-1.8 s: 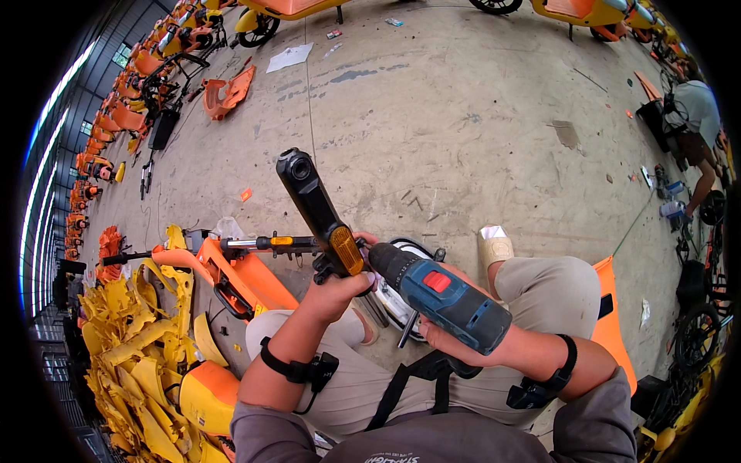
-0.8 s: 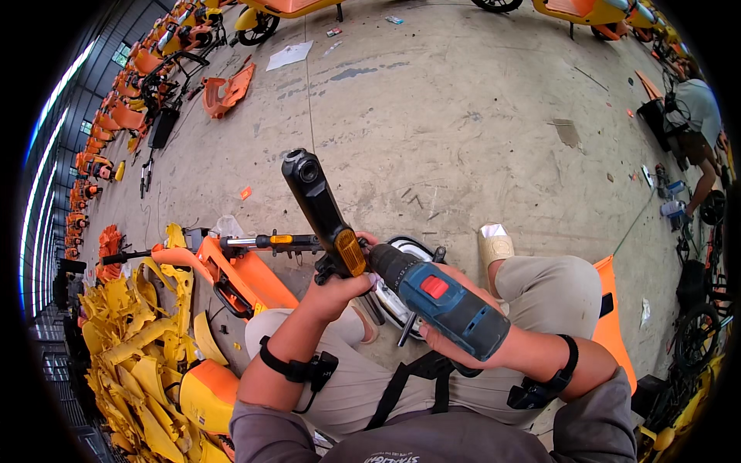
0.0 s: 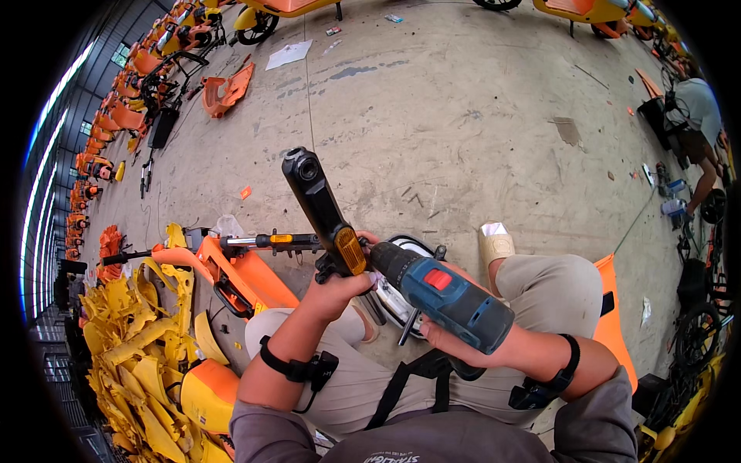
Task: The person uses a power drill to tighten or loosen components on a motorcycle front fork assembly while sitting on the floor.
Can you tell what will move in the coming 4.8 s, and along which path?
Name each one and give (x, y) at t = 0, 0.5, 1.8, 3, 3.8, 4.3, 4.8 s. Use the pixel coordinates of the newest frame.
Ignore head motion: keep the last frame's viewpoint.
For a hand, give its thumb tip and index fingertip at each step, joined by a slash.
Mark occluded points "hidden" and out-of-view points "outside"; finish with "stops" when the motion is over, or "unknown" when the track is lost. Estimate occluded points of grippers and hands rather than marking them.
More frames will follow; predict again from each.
blue cordless power drill: (447, 300) (446, 300) (449, 302) (445, 305) (459, 310) (450, 316) (424, 297)
black fork leg with amber reflector: (342, 241) (344, 241) (339, 242) (345, 244) (333, 270) (320, 273) (303, 262)
left hand: (373, 277)/(374, 243) (373, 276)/(375, 242) (374, 276)/(375, 241) (373, 278)/(373, 241) (367, 286)/(362, 238) (359, 289)/(349, 237) (345, 279)/(338, 235)
right hand: (426, 334)/(425, 269) (427, 334)/(425, 270) (427, 333)/(426, 266) (429, 336)/(424, 272) (436, 344)/(426, 284) (426, 345)/(419, 275) (409, 334)/(401, 297)

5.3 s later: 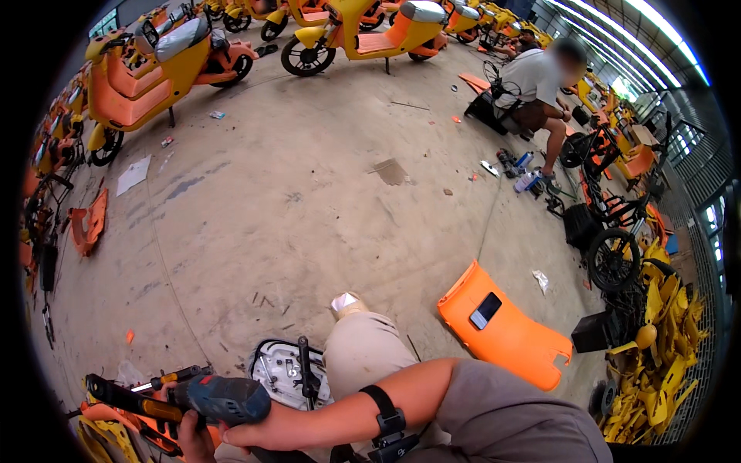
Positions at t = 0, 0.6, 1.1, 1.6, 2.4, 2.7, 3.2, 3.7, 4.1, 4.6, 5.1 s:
blue cordless power drill: (222, 398) (239, 392) (258, 391) (279, 441) (272, 438) (269, 431) (263, 434) (290, 439) (286, 444) (290, 440) (284, 438)
black fork leg with amber reflector: (157, 409) (150, 398) (162, 413) outside outside outside outside outside outside stops
left hand: (193, 414)/(172, 379) (183, 403)/(164, 371) (193, 412)/(163, 383) outside (229, 460)/(190, 442) (241, 462)/(205, 444) outside outside/(230, 450) outside/(228, 450) stops
right hand: (223, 435)/(223, 429) (243, 429)/(231, 425) (259, 433)/(254, 432) outside outside/(260, 457) (287, 458)/(261, 450) outside/(261, 458) outside outside/(278, 460) stops

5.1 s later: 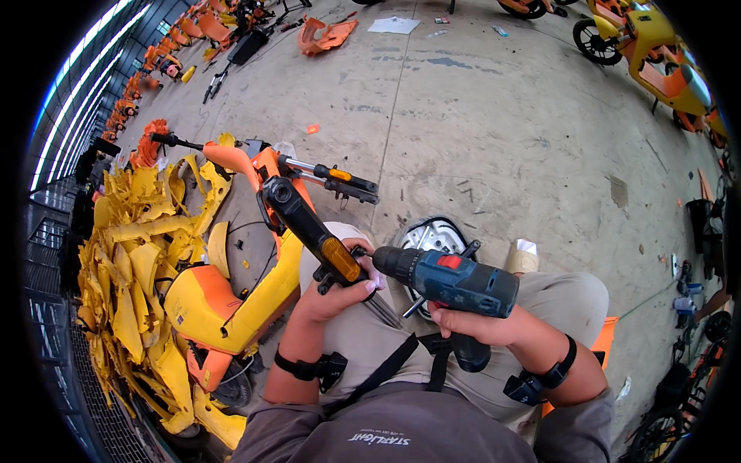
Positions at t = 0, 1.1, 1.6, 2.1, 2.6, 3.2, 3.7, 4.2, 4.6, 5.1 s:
blue cordless power drill: (454, 282) (449, 287) (448, 286) (447, 287) (447, 288) (448, 285) (450, 286) (451, 282) (439, 276) (426, 275)
black fork leg with amber reflector: (336, 257) (332, 254) (331, 254) (330, 254) (330, 255) (332, 253) (333, 254) (333, 249) (321, 250) (316, 247)
right hand: (439, 318)/(426, 299) (439, 323)/(431, 310) (437, 321)/(430, 309) (437, 325)/(430, 305) (437, 323)/(427, 295) (438, 321)/(428, 306) (439, 321)/(435, 310) (438, 315)/(427, 299) (425, 315)/(419, 304) (412, 316)/(406, 299)

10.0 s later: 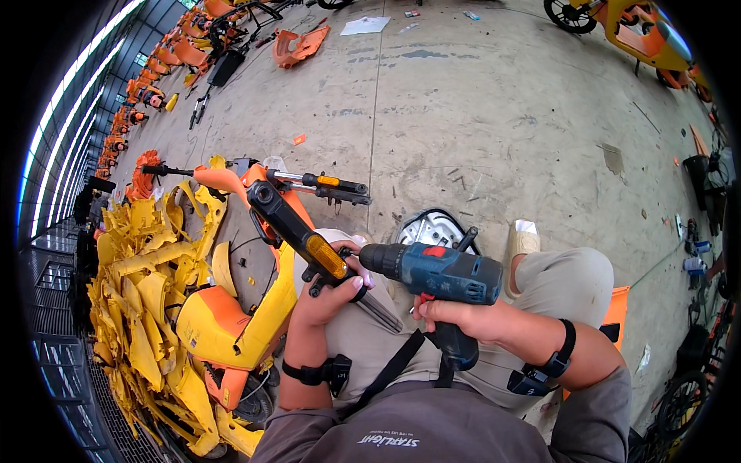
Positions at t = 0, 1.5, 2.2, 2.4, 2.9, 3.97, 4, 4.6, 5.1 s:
blue cordless power drill: (438, 273) (437, 272) (437, 272) (437, 272) (432, 280) (421, 315) (422, 316) (438, 251) (496, 198)
black fork leg with amber reflector: (322, 253) (322, 255) (322, 256) (322, 256) (322, 255) (327, 253) (329, 254) (335, 230) (347, 169)
left hand: (361, 282)/(358, 249) (362, 282)/(361, 250) (361, 282)/(359, 248) (362, 283)/(358, 248) (362, 283)/(357, 247) (363, 291)/(366, 249) (362, 290)/(366, 248) (352, 264)/(355, 238) (351, 171)/(365, 177)
right hand: (422, 310)/(418, 302) (420, 309)/(419, 303) (420, 310)/(416, 301) (419, 309)/(417, 302) (421, 315)/(417, 306) (447, 323)/(433, 295) (446, 322)/(432, 294) (440, 286)/(436, 265) (468, 205)/(462, 208)

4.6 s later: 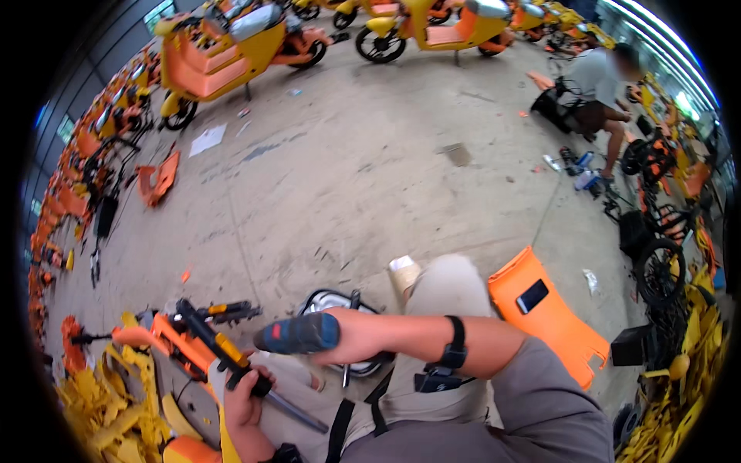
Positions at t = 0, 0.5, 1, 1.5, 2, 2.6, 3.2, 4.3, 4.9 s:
blue cordless power drill: (301, 336) (329, 269) (331, 267) (302, 279) (314, 290) (333, 282) (331, 286) (346, 287) (322, 304)
black fork leg with amber reflector: (228, 352) (211, 302) (247, 292) (245, 292) (253, 280) (275, 262) (268, 269) (280, 271) (237, 267)
left hand: (253, 373)/(248, 352) (213, 302)/(227, 302) (248, 289)/(253, 291) (248, 306)/(253, 297) (264, 302)/(269, 298) (291, 281)/(295, 281) (285, 282)/(291, 286) (296, 301)/(293, 299) (258, 289)/(245, 270)
right hand: (318, 361)/(306, 347) (307, 288)/(306, 292) (311, 281)/(310, 278) (291, 291)/(287, 298) (301, 307)/(296, 308) (322, 299)/(312, 301) (334, 308)/(314, 307) (343, 316)/(333, 305) (315, 340)/(290, 324)

